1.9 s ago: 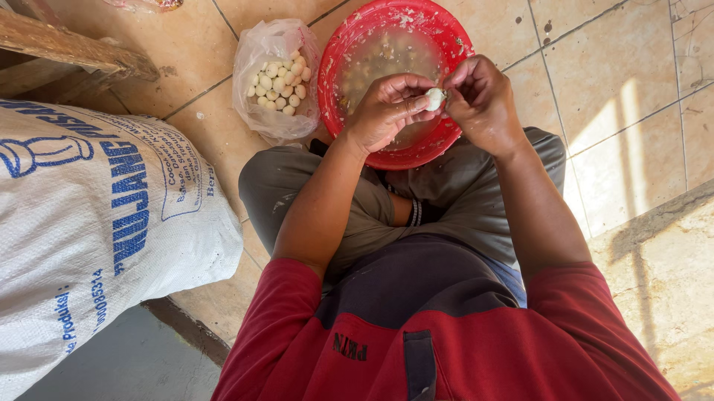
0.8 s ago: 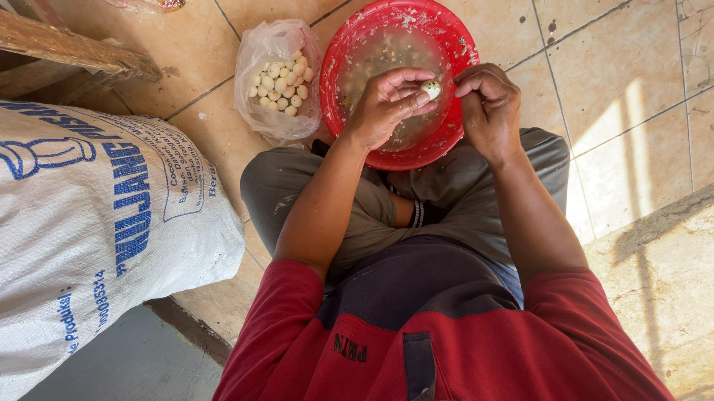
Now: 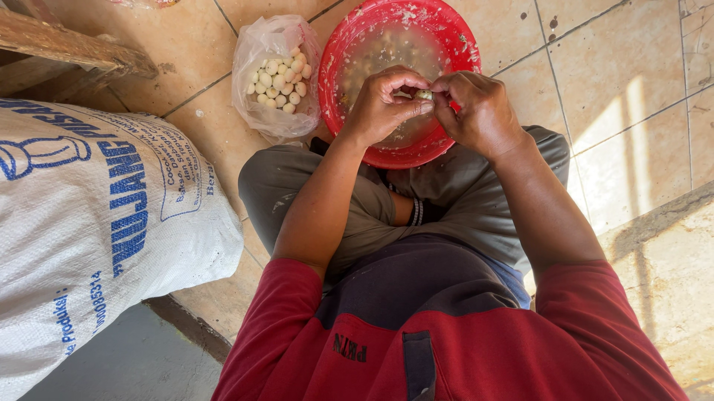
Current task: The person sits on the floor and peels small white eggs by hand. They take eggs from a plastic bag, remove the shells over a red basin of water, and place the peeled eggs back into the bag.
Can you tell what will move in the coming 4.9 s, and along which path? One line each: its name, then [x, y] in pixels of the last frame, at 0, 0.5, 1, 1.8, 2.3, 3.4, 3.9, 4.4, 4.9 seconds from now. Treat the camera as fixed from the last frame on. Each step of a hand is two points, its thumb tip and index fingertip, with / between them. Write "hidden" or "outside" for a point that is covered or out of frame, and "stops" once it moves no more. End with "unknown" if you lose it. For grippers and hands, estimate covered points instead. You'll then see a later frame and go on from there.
small quail egg: [424, 96] [430, 93] [428, 88] [429, 97] [433, 102] [420, 84] [375, 61] hidden hidden
left hand: [428, 105]/[430, 88] [424, 95]/[436, 77] [423, 88]/[435, 74] [426, 94]/[430, 88] [428, 98]/[435, 90] [419, 85]/[431, 66] [386, 71]/[383, 40] [255, 70]/[258, 70] [379, 94]/[378, 77]
right hand: [437, 96]/[442, 92] [447, 87]/[447, 79] [467, 66]/[468, 61] [441, 92]/[448, 88] [448, 91]/[452, 83] [465, 72]/[466, 66] [447, 85]/[447, 78] [408, 95]/[398, 82] [404, 120]/[400, 94]

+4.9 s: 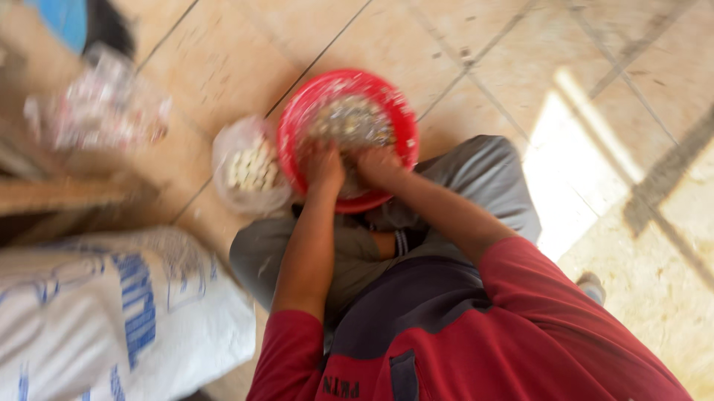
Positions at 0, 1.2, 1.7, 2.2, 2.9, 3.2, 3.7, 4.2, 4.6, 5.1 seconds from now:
left hand: [334, 157]/[330, 143] [319, 132]/[320, 129] [308, 130]/[313, 127] [311, 126]/[314, 120] [311, 127]/[315, 123] [312, 125]/[317, 121] [349, 140]/[351, 128] [351, 140]/[348, 129] [355, 143]/[351, 133] [339, 139]/[342, 123]
right hand: [363, 172]/[353, 152] [344, 183]/[337, 173] [331, 205]/[325, 197] [330, 207]/[321, 196] [326, 207]/[318, 201] [324, 213]/[314, 203] [357, 137]/[356, 132] [358, 137]/[352, 129] [360, 136]/[358, 125] [372, 123]/[370, 119]

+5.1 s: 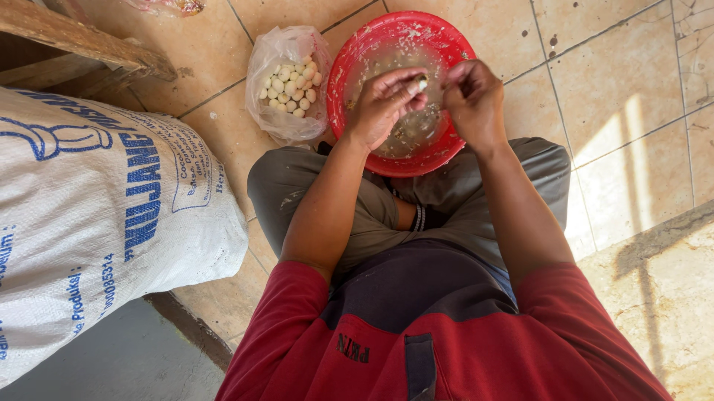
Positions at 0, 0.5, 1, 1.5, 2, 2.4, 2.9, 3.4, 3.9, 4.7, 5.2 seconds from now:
small quail egg: [418, 85] [393, 79] [422, 98] [427, 97] [420, 85] [420, 93] [424, 93] [425, 91] [424, 97] [435, 97] [427, 95]
left hand: [413, 87]/[422, 71] [393, 75]/[395, 68] [419, 101]/[421, 87] [421, 103]/[425, 89] [416, 97]/[420, 74] [423, 107]/[421, 87] [424, 104]/[426, 83] [423, 101]/[430, 79] [427, 111]/[430, 91] [426, 106]/[436, 87] [416, 92]/[426, 85]
right hand: [452, 82]/[451, 76] [409, 118]/[404, 104] [432, 95]/[434, 89] [442, 89]/[440, 87] [445, 87]/[446, 81] [431, 95]/[436, 88] [439, 92]/[443, 84] [457, 87]/[453, 82] [435, 102]/[439, 91] [449, 97]/[455, 89] [458, 88]/[456, 84]

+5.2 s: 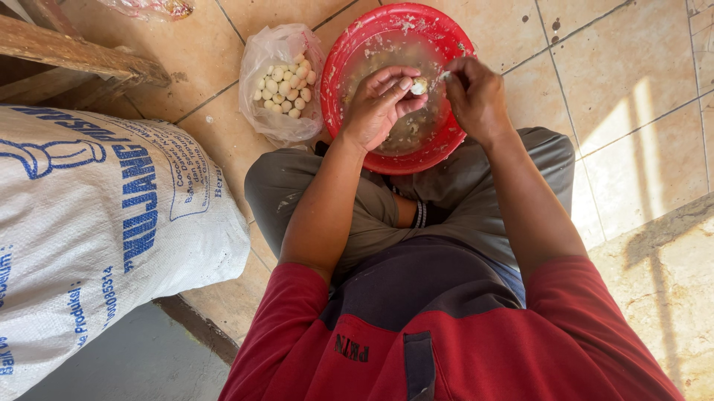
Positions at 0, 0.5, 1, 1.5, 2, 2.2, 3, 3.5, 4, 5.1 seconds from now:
small quail egg: [418, 86] [422, 86] [425, 90] [418, 90] [421, 104] [422, 104] [423, 95] [427, 98] [425, 92] [427, 99]
left hand: [407, 84]/[417, 75] [413, 92]/[416, 78] [413, 89]/[423, 80] [405, 82]/[421, 78] [416, 94]/[419, 95] [417, 94]/[422, 95] [414, 95]/[422, 79] [420, 98]/[417, 91] [415, 84]/[427, 79] [417, 95]/[427, 86]
right hand: [451, 76]/[449, 72] [433, 87]/[435, 79] [440, 88]/[439, 86] [445, 84]/[445, 77] [433, 99]/[434, 93] [435, 98]/[438, 88] [443, 95]/[444, 89] [439, 94]/[437, 86] [443, 92]/[445, 82] [446, 104]/[444, 97]

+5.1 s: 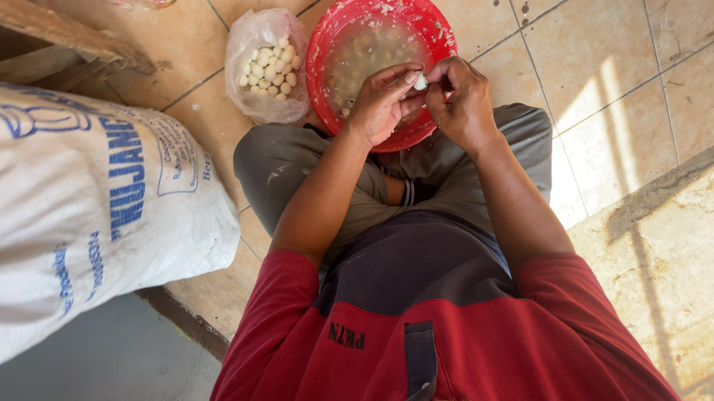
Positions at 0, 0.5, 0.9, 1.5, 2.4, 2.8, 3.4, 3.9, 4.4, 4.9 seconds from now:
small quail egg: [418, 81] [409, 103] [417, 115] [424, 117] [399, 97] [378, 78] hidden hidden hidden hidden
left hand: [408, 78]/[417, 68] [414, 112]/[407, 90] [418, 123]/[409, 99] [423, 117]/[424, 97] [389, 90]/[395, 88] [369, 77]/[376, 73] [298, 37]/[265, 22] [373, 89]/[379, 74] [371, 69]/[366, 60] [360, 40]/[374, 34]
right hand: [437, 84]/[435, 78] [439, 95]/[430, 98] [438, 119]/[435, 116] [444, 117]/[445, 112] [409, 96]/[406, 87] [443, 49]/[443, 39] [402, 39]/[392, 21] [405, 92]/[388, 80] [403, 89]/[394, 80] [388, 137]/[382, 125]

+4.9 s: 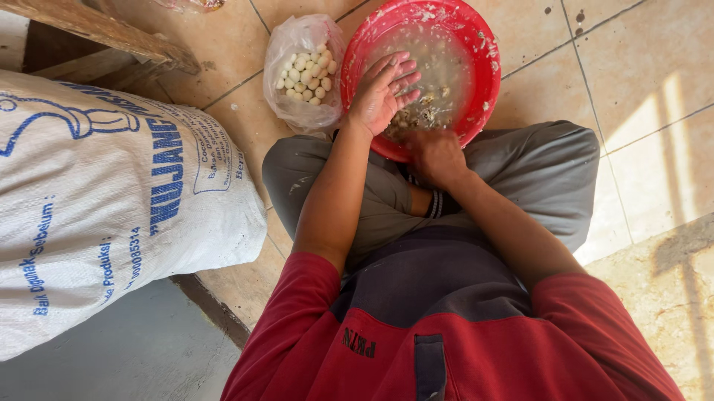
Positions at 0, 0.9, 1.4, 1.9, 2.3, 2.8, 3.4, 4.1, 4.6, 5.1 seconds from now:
left hand: [392, 60]/[406, 54] [354, 50]/[389, 48] [385, 54]/[392, 55] [380, 53]/[387, 54] [385, 54]/[391, 55] [372, 55]/[376, 55] [367, 55]/[372, 57] [370, 53]/[376, 56] [368, 49]/[373, 52] [371, 54]/[377, 57]
right hand: [412, 154]/[407, 142] [406, 126]/[408, 105] [392, 160]/[394, 153] [418, 115]/[417, 105] [391, 125]/[389, 115] [386, 152]/[381, 136] [387, 153]/[382, 140] [385, 155]/[375, 140] [375, 157]/[378, 148] [372, 159]/[368, 144]

